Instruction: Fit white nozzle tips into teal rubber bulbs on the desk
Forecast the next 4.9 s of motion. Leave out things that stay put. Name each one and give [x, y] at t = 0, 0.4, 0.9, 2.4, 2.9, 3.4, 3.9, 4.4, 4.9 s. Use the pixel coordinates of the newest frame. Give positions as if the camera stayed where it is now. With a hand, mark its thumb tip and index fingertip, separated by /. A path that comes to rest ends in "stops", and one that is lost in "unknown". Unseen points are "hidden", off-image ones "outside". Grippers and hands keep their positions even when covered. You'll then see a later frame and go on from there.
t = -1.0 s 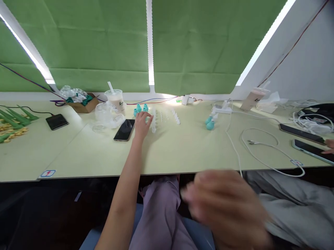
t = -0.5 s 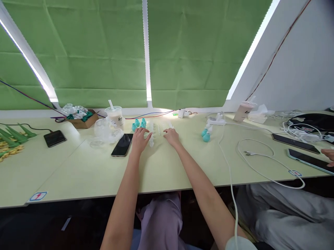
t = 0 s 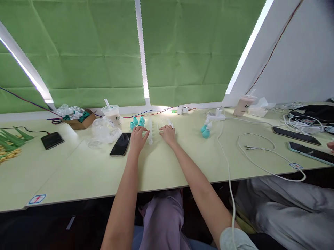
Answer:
left hand: [149, 131]/[148, 132] [149, 131]/[149, 130] [160, 134]/[160, 134] [160, 134]/[158, 133] [162, 135]/[161, 134] [163, 134]/[163, 134] [164, 135]/[165, 134] [166, 136]/[164, 127] [164, 134]/[163, 130]
right hand: [161, 132]/[160, 130] [160, 128]/[160, 128] [161, 133]/[158, 132] [166, 134]/[166, 133] [164, 138]/[163, 134] [164, 139]/[164, 135] [165, 138]/[166, 134] [167, 135]/[167, 131] [167, 132]/[164, 130]

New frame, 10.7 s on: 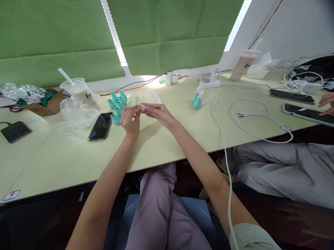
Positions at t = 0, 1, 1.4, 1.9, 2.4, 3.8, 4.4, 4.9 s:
white nozzle cap: [143, 108] [143, 109] [142, 108] [144, 110] [144, 107] [159, 108] [144, 105] hidden
thin clear plastic tube: hidden hidden hidden [137, 118] [136, 114] [113, 109] [120, 107] hidden
left hand: [141, 110]/[141, 109] [141, 111]/[141, 114] [140, 111]/[141, 113] [141, 112]/[142, 111] [142, 109]/[143, 104] [115, 105]/[121, 105] [124, 104]/[124, 103] [139, 109]/[139, 110]
right hand: [146, 108]/[141, 105] [145, 111]/[141, 107] [145, 109]/[140, 106] [146, 109]/[142, 106] [145, 107]/[143, 103] [161, 109]/[155, 107] [143, 107]/[139, 101] [144, 111]/[136, 107]

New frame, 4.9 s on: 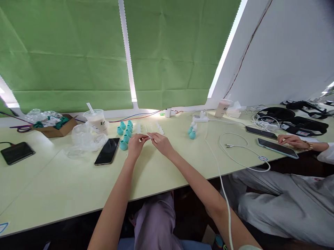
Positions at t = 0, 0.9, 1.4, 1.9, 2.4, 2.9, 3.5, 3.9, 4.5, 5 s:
white nozzle base plug: [139, 147] [139, 147] [138, 145] [143, 142] [150, 141] [151, 140] stops
left hand: [149, 137]/[148, 137] [141, 139]/[140, 137] [141, 149]/[140, 144] [146, 144]/[145, 140] [152, 143]/[150, 139] [152, 142]/[151, 137] [152, 139]/[152, 137] stops
right hand: [153, 139]/[147, 135] [173, 134]/[172, 131] [152, 136]/[150, 137] [152, 137]/[150, 137] [153, 138]/[151, 137] [152, 138]/[150, 137] [154, 138]/[153, 129] [154, 138]/[151, 136] stops

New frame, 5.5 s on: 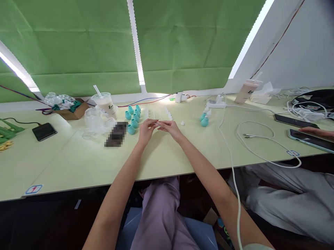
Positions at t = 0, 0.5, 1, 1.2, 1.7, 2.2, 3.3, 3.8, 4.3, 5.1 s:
teal rubber bulb: [131, 130] [131, 130] [131, 130] [131, 130] [131, 130] [131, 130] [131, 130] [131, 130] [131, 130] [134, 123]
white nozzle cap: [182, 123] [182, 123] [182, 123] [181, 123] [179, 123] [164, 123] [164, 127] [164, 131] [162, 127] [170, 120]
white nozzle base plug: [158, 126] [158, 126] [159, 125] [153, 121] [155, 124] [162, 130] [161, 128] [162, 131] [159, 127] [168, 121]
thin clear plastic tube: hidden hidden hidden hidden hidden hidden hidden hidden [156, 128] [165, 122]
left hand: [158, 124]/[159, 121] [159, 124]/[159, 121] [161, 125]/[159, 122] [155, 122]/[153, 119] [157, 125]/[156, 119] [165, 132]/[164, 128] [160, 128]/[164, 128] [161, 132]/[164, 133] [158, 124]/[159, 124] [137, 125]/[133, 119]
right hand: [160, 123]/[157, 122] [161, 122]/[158, 122] [161, 121]/[158, 120] [177, 115]/[176, 113] [179, 124]/[176, 121] [165, 123]/[162, 119] [163, 128]/[162, 127] [164, 131]/[163, 130] [160, 129]/[159, 127] [169, 116]/[168, 121]

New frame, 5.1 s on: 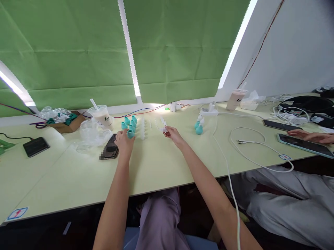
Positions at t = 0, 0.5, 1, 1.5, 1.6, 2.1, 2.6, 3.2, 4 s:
teal rubber bulb: [130, 134] [152, 137] [154, 140] [153, 140] [153, 140] [156, 143] [157, 145] [154, 145] [152, 140]
white nozzle cap: [165, 130] [161, 132] [161, 133] [161, 135] [161, 135] [160, 138] [161, 140] [160, 140] [155, 128]
white nozzle base plug: [164, 131] [159, 133] [159, 135] [159, 136] [159, 137] hidden hidden hidden [154, 132]
left hand: [133, 136]/[130, 131] [156, 138]/[155, 134] [157, 140]/[156, 138] [158, 139]/[157, 142] [158, 138]/[157, 144] [158, 137]/[159, 143] [161, 138]/[162, 143] [159, 139]/[160, 143] [153, 131]/[157, 136]
right hand: [165, 126]/[164, 131] [162, 128]/[160, 131] [161, 130]/[160, 133] [161, 132]/[160, 137] [161, 132]/[160, 136] [160, 136]/[159, 137] [161, 137]/[160, 141] [159, 137]/[159, 142] [156, 135]/[156, 131]

